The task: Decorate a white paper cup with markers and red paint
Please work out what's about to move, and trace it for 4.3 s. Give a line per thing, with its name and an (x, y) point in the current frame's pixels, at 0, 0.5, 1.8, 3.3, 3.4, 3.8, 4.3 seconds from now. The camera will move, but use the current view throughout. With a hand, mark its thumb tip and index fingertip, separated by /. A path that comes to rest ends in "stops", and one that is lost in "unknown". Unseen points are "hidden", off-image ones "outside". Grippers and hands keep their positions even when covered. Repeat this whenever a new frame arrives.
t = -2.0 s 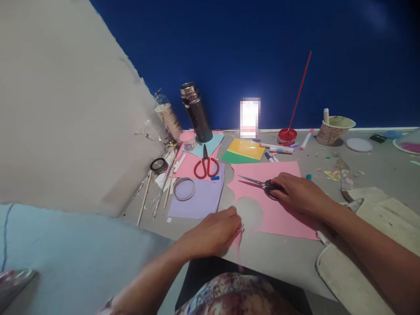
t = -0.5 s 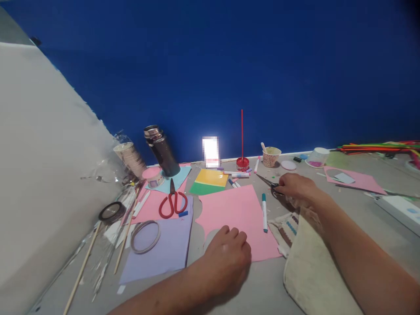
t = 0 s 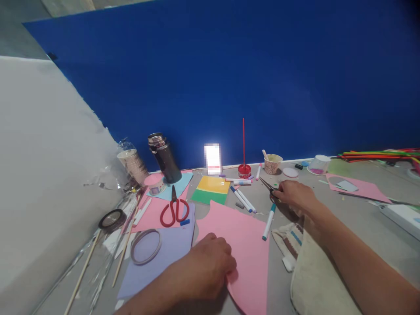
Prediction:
large pink paper sheet with cut-outs: (244, 249) hidden (249, 269) stops
white paper cup: hidden hidden hidden hidden (127, 133) (238, 219) (231, 212)
right hand: (276, 193)/(281, 197) (274, 195)/(280, 200) (273, 193)/(279, 201) (272, 195)/(278, 198) (273, 190)/(278, 194) (242, 228)/(235, 196) (237, 233)/(235, 217)

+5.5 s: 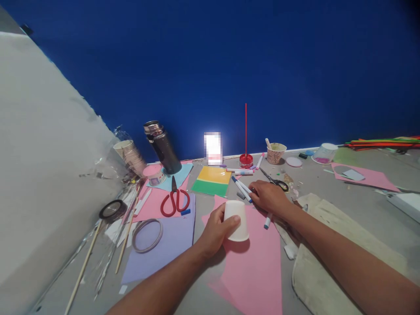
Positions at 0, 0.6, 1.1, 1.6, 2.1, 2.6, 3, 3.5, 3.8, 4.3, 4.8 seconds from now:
white paper cup: (236, 220) (236, 222) (235, 220) (226, 210) (232, 218) (229, 221) (228, 215) (226, 219) stops
white marker with blue ends: (242, 189) (242, 189) (242, 189) (242, 189) (242, 189) (242, 189) (239, 186) (240, 186) (236, 203) (244, 207) (259, 198)
blue marker cap: (234, 179) (234, 179) (234, 179) (234, 179) (234, 179) (234, 179) (234, 179) (232, 178) (219, 189) (216, 203) (221, 202)
left hand: (242, 217)/(241, 210) (243, 218)/(241, 212) (238, 216)/(238, 210) (221, 201)/(227, 201) (237, 216)/(228, 200) (238, 221)/(230, 203) (239, 222)/(230, 203) (237, 219)/(228, 200) (214, 194)/(210, 187) (220, 201)/(217, 198) (216, 202)/(219, 199)
right hand: (252, 193)/(252, 195) (256, 190)/(249, 185) (256, 191)/(251, 183) (256, 190)/(251, 186) (257, 192)/(254, 188) (253, 188)/(254, 189) (243, 188)/(242, 184) (242, 187)/(240, 185) (238, 201)/(235, 200) (248, 217)/(233, 199) (255, 183)/(253, 188)

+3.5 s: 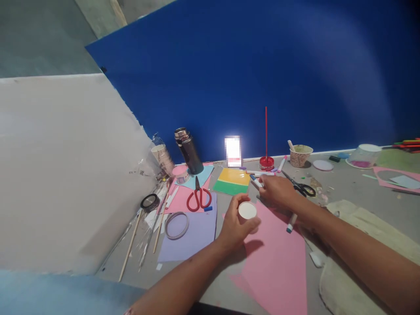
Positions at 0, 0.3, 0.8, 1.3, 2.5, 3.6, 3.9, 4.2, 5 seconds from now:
white paper cup: (247, 215) (248, 217) (248, 217) (248, 217) (240, 203) stops
white marker with blue ends: (261, 186) (257, 197) (264, 200) (280, 191) (287, 205) (279, 214) stops
blue marker cap: (253, 179) (241, 186) (237, 199) (243, 198) hidden hidden hidden hidden hidden
left hand: (258, 216)/(249, 199) (235, 191)/(231, 185) (242, 197)/(238, 196) (238, 198)/(240, 197) (235, 192)/(249, 199) stops
right hand: (263, 188)/(260, 186) (259, 199)/(256, 198) (268, 213)/(254, 197) (276, 182)/(274, 188) (272, 206)/(272, 207) (267, 215)/(261, 217) (267, 215)/(261, 217) (267, 215)/(262, 217) (267, 216)/(265, 217)

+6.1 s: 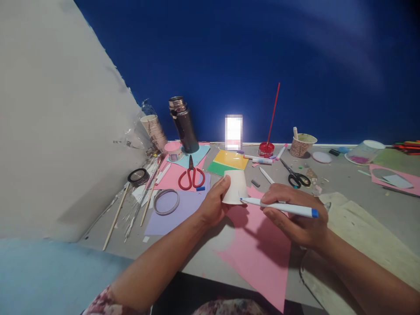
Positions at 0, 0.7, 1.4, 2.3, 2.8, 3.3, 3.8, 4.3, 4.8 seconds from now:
left hand: (231, 174)/(242, 181) (231, 174)/(241, 182) (232, 173)/(241, 182) (233, 177)/(245, 181) (234, 178)/(242, 181) (234, 178)/(243, 179) (237, 180)/(242, 181) stops

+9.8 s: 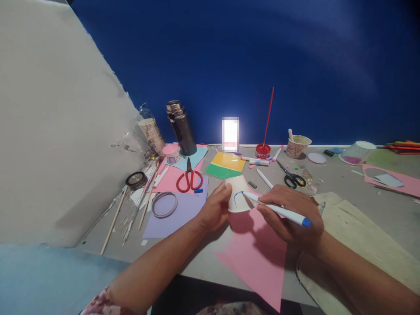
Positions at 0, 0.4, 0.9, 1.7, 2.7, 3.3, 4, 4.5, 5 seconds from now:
white marker with blue ends: (277, 208) (278, 208) (279, 207) (282, 209) (283, 213) (283, 211) (269, 220) (278, 205) (276, 206)
right hand: (260, 204)/(258, 207) (262, 204)/(259, 206) (263, 203)/(262, 207) (266, 204)/(265, 211) (267, 208)/(264, 217) (267, 208)/(267, 215) (255, 218)/(252, 222) (263, 202)/(262, 205) (260, 202)/(260, 206)

